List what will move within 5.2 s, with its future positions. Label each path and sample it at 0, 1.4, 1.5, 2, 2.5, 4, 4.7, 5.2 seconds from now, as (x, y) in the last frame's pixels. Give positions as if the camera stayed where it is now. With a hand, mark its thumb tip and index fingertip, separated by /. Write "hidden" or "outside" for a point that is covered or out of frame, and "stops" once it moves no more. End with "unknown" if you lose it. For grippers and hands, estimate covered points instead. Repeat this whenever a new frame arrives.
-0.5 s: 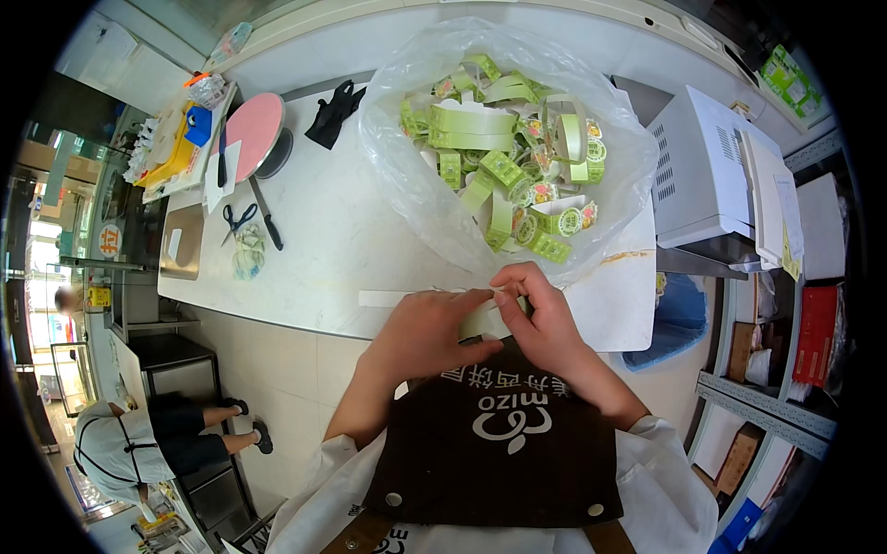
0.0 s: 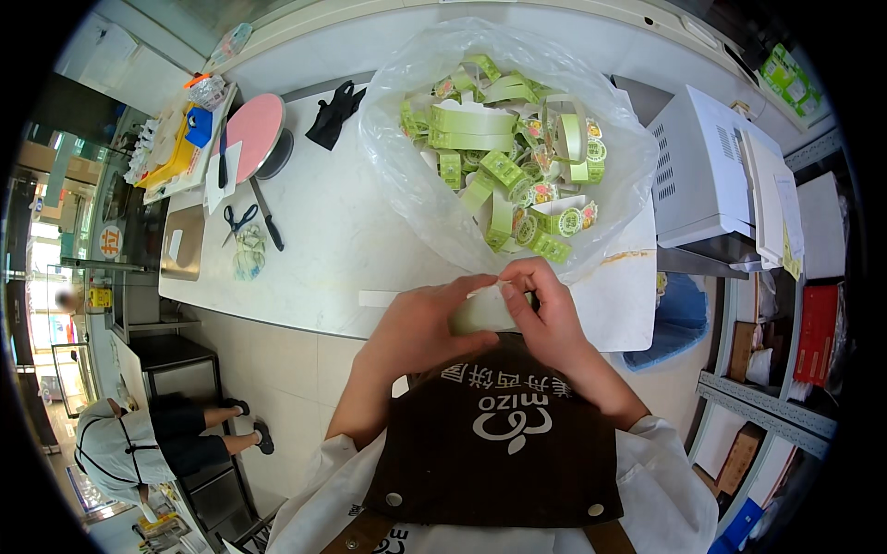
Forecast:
green printed paper sleeve: (485, 310) (490, 313) (490, 313) (489, 305) (469, 290) (495, 278) (498, 287) (506, 253)
left hand: (492, 338)/(485, 284) (494, 329)/(495, 291) (493, 329)/(495, 292) (483, 323)/(501, 279) (482, 309)/(471, 242) (479, 308)/(486, 256) (487, 307)/(501, 276) (470, 306)/(482, 268)
right hand: (505, 290)/(506, 277) (511, 283)/(511, 272) (512, 282)/(511, 271) (499, 304)/(493, 299) (493, 320)/(491, 303) (492, 304)/(482, 300) (487, 314)/(473, 296) (502, 288)/(500, 286)

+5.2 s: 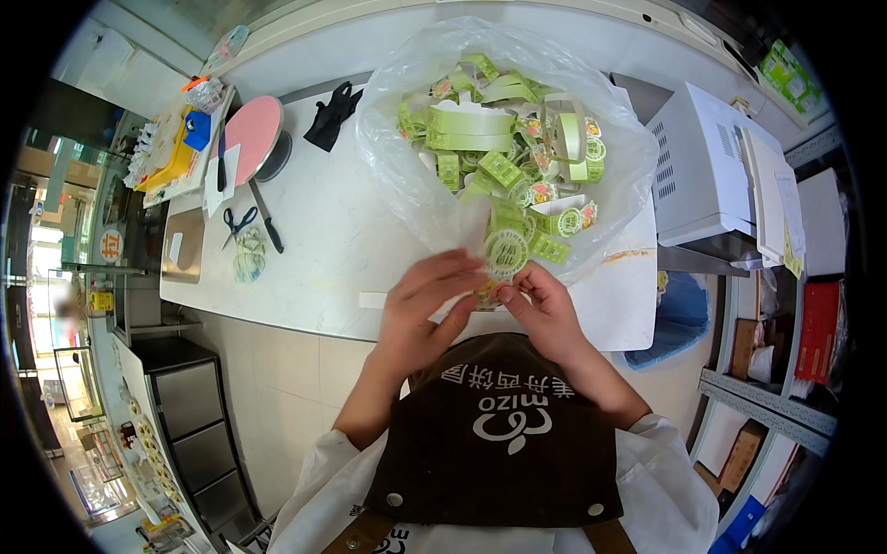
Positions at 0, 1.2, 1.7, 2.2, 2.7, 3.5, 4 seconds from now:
green printed paper sleeve: (504, 255) (473, 305) (497, 273) (475, 291) (476, 273) (493, 290) (486, 289)
left hand: (469, 308)/(481, 270) (467, 297)/(470, 281) (487, 317)/(501, 284) (481, 312)/(487, 274) (480, 305)/(486, 280) (466, 315)/(471, 276) (462, 307)/(465, 270)
right hand: (501, 290)/(499, 288) (484, 316)/(484, 306) (497, 307)/(487, 288) (483, 319)/(480, 304) (485, 314)/(480, 304) (555, 293)/(527, 283) (522, 304)/(519, 259)

